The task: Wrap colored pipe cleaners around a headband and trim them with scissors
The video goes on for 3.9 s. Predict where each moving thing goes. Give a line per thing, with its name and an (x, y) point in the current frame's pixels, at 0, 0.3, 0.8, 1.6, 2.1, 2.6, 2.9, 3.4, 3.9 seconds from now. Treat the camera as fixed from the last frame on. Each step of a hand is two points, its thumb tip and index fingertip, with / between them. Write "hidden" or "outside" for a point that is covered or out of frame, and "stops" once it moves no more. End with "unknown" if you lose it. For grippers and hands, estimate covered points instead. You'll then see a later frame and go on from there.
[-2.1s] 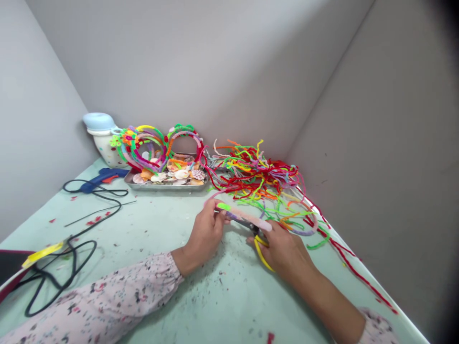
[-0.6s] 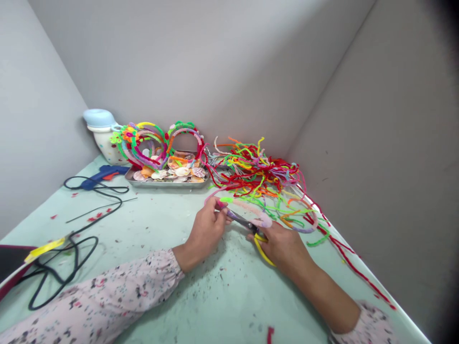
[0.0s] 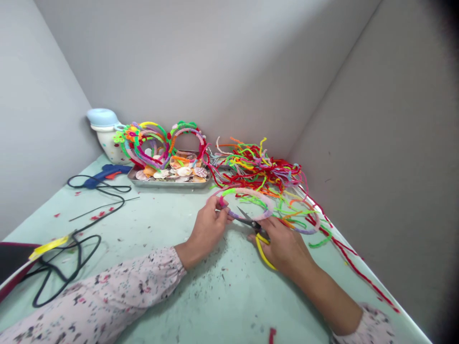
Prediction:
headband wrapped in pastel pipe cleaners: (245, 204) (248, 207) (250, 212) (251, 216) (252, 215) (252, 214) (250, 212) (245, 209) (230, 194)
left hand: (229, 208)/(228, 206) (230, 210)/(230, 207) (231, 212)/(232, 209) (231, 212)/(233, 212) (230, 212)/(231, 212) (230, 212)/(231, 213) (230, 211)/(230, 211) (229, 208)/(228, 207) (221, 202)/(217, 199)

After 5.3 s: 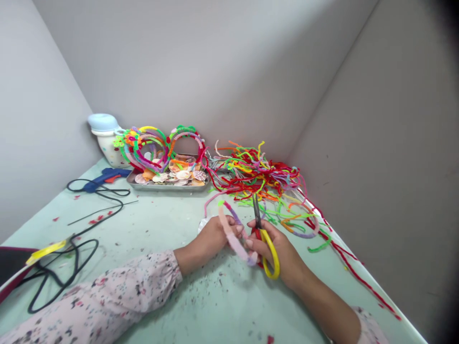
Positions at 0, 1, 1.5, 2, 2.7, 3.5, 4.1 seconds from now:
scissors with yellow and red handles: (260, 237) (264, 234) (280, 220) (258, 230) (255, 233) stops
headband wrapped in pastel pipe cleaners: (237, 232) (264, 218) (241, 211) (238, 211) (242, 214) stops
left hand: (246, 227)/(241, 234) (242, 226)/(242, 224) (231, 208)/(229, 209) (234, 209)/(233, 211) (236, 215)/(237, 215) stops
right hand: (246, 240)/(249, 228) (254, 238)/(251, 230) (267, 218)/(271, 212) (250, 238)/(253, 219) (248, 241)/(250, 223) stops

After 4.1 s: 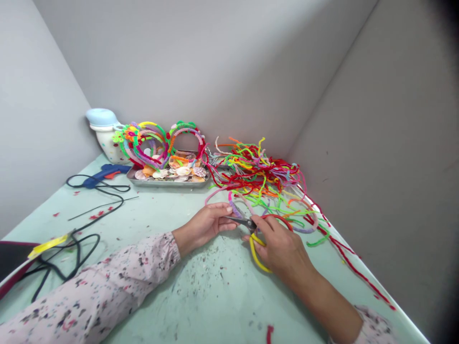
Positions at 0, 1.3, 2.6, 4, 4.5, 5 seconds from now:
scissors with yellow and red handles: (255, 228) (254, 228) (255, 227) (264, 227) (261, 231) (265, 227)
left hand: (235, 212)/(236, 209) (234, 209)/(236, 208) (235, 211)/(238, 209) (236, 209)/(236, 212) (245, 219)/(240, 217) (245, 224)/(243, 217)

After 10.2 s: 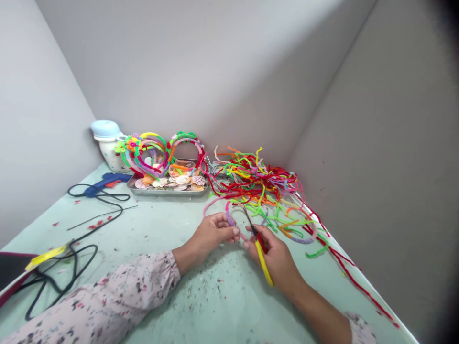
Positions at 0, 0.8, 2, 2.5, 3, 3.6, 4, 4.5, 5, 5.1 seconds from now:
scissors with yellow and red handles: (257, 240) (256, 243) (249, 250) (247, 252) (254, 246) (255, 244) (273, 233) (282, 228) (290, 229) (285, 230)
headband wrapped in pastel pipe cleaners: (240, 220) (241, 218) (243, 220) (243, 219) (244, 218) (238, 219) (239, 217) (249, 234) (254, 215) (250, 216)
left hand: (242, 230)/(236, 229) (241, 234)/(238, 228) (235, 222)/(237, 223) (233, 220)/(232, 228) (230, 223)/(234, 224) (232, 217)/(233, 219) (240, 227)/(241, 231) (249, 257)/(258, 258) (244, 236)/(242, 233) (248, 242)/(246, 236)
right hand: (246, 243)/(247, 229) (247, 245)/(245, 232) (252, 258)/(239, 241) (256, 258)/(238, 247) (255, 251)/(245, 236) (252, 246)/(245, 233) (260, 232)/(261, 222) (267, 229)/(268, 222) (271, 227)/(278, 221) (265, 229)/(273, 222)

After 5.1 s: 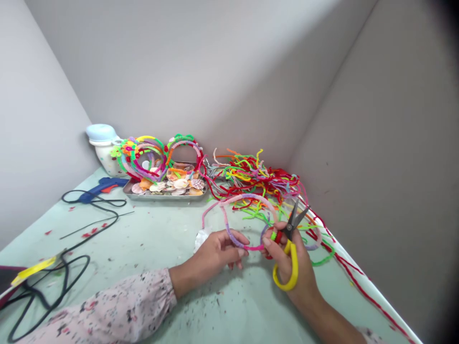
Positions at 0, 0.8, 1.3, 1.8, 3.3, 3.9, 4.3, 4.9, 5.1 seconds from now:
scissors with yellow and red handles: (288, 238) (278, 245) (275, 253) (278, 249) (257, 249) (256, 251) (255, 252) (253, 254) (252, 255)
headband wrapped in pastel pipe cleaners: (250, 222) (246, 222) (244, 223) (245, 222) (227, 216) (236, 209) (237, 212) (249, 229) (250, 231)
left hand: (249, 252)/(247, 244) (243, 251)/(240, 244) (242, 244)/(237, 241) (236, 242)/(237, 238) (227, 225)/(226, 233) (230, 234)/(228, 232) (235, 240)/(235, 238) stops
right hand: (267, 237)/(275, 228) (259, 242)/(267, 231) (257, 249)/(264, 236) (261, 245)/(268, 232) (250, 251)/(252, 238) (250, 254)/(252, 241) (252, 257)/(252, 243) stops

